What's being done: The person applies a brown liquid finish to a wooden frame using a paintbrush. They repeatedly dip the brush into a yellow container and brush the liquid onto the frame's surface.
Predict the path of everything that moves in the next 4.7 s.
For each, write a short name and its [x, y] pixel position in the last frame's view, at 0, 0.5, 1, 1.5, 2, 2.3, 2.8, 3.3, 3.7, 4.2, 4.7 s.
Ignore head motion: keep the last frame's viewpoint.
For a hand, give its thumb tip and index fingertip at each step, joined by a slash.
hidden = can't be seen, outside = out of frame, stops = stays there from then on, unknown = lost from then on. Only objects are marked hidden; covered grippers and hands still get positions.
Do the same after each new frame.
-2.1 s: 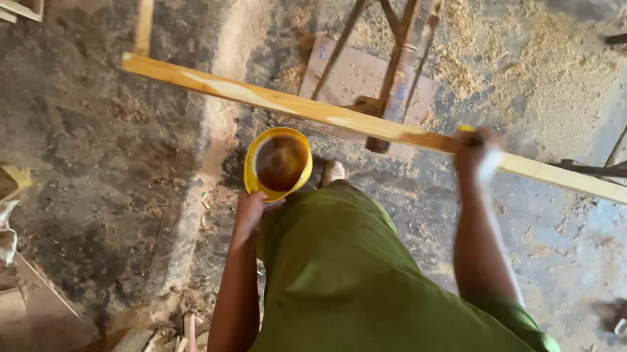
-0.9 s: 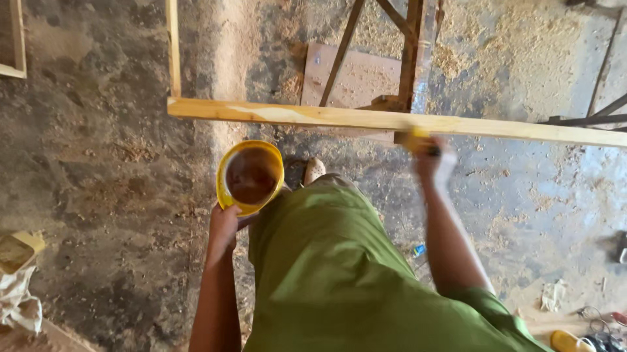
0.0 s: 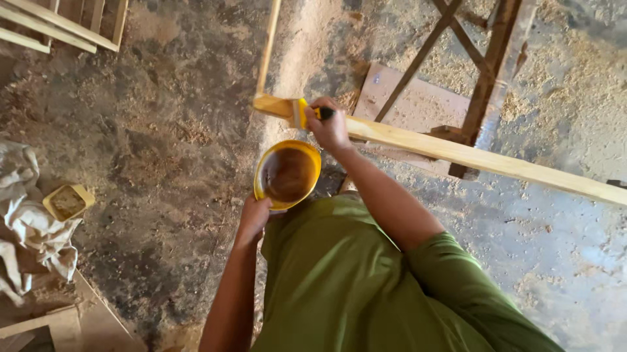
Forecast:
round yellow plastic container: [288, 174] [260, 164] [255, 170] [272, 157] [268, 155] [259, 150] [248, 158] [249, 159] [238, 170] [234, 163] [226, 163]
yellow paintbrush with black tip: [302, 113] [460, 150] [359, 128] [276, 148] [289, 143] [290, 102] [365, 126] [377, 121] [264, 89] [467, 160] [348, 82]
left hand: [271, 201]/[276, 190] [237, 187]/[243, 176] [231, 194]/[237, 181] [245, 177]/[250, 160] [242, 174]/[244, 160] [235, 174]/[240, 162] [225, 181]/[231, 166] [226, 181]/[232, 166] [219, 195]/[225, 184] [219, 187]/[226, 176] [222, 191]/[224, 180]
right hand: [309, 109]/[315, 109] [464, 146]/[462, 149] [373, 128]/[368, 131] [276, 147]/[282, 145] [292, 136]/[296, 136] [300, 93]/[302, 97] [379, 119]/[380, 122] [381, 120]/[379, 124] [270, 84]/[272, 87] [483, 153]/[478, 158] [361, 66]/[363, 72]

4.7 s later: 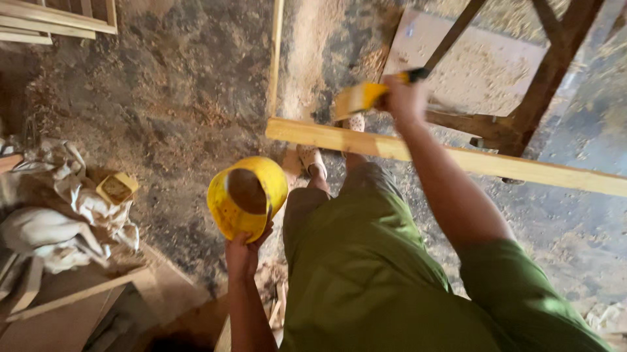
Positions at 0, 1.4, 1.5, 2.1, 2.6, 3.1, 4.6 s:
round yellow plastic container: [247, 198] [199, 165] [193, 162] [182, 118] [192, 113] [175, 128] outside
yellow paintbrush with black tip: [372, 94] [241, 139] [276, 145] [314, 175] [294, 186] [358, 185] outside
left hand: [247, 230]/[247, 214] [184, 195]/[186, 178] [171, 189]/[177, 172] [152, 145]/[171, 139] [159, 136]/[176, 133] [140, 147]/[158, 146] outside
right hand: [387, 76]/[390, 81] [243, 148]/[247, 145] [278, 148]/[277, 148] [311, 183]/[312, 181] [291, 195]/[290, 194] [351, 186]/[352, 186] outside

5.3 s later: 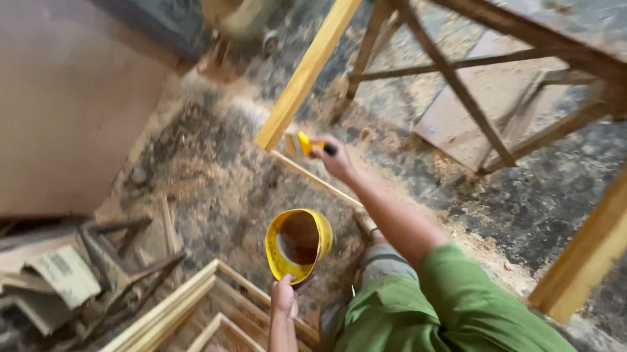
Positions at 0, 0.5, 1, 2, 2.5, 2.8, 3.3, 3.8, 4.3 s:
round yellow plastic container: [299, 244] [345, 272] outside outside outside outside outside [613, 215] outside
yellow paintbrush with black tip: [307, 145] [484, 307] outside outside outside outside outside outside outside
left hand: [292, 271]/[297, 266] [325, 292]/[334, 291] outside outside outside outside outside [599, 221]/[591, 208] [617, 222]/[607, 210]
right hand: [313, 147]/[311, 141] [507, 328]/[501, 311] outside outside outside outside outside outside outside

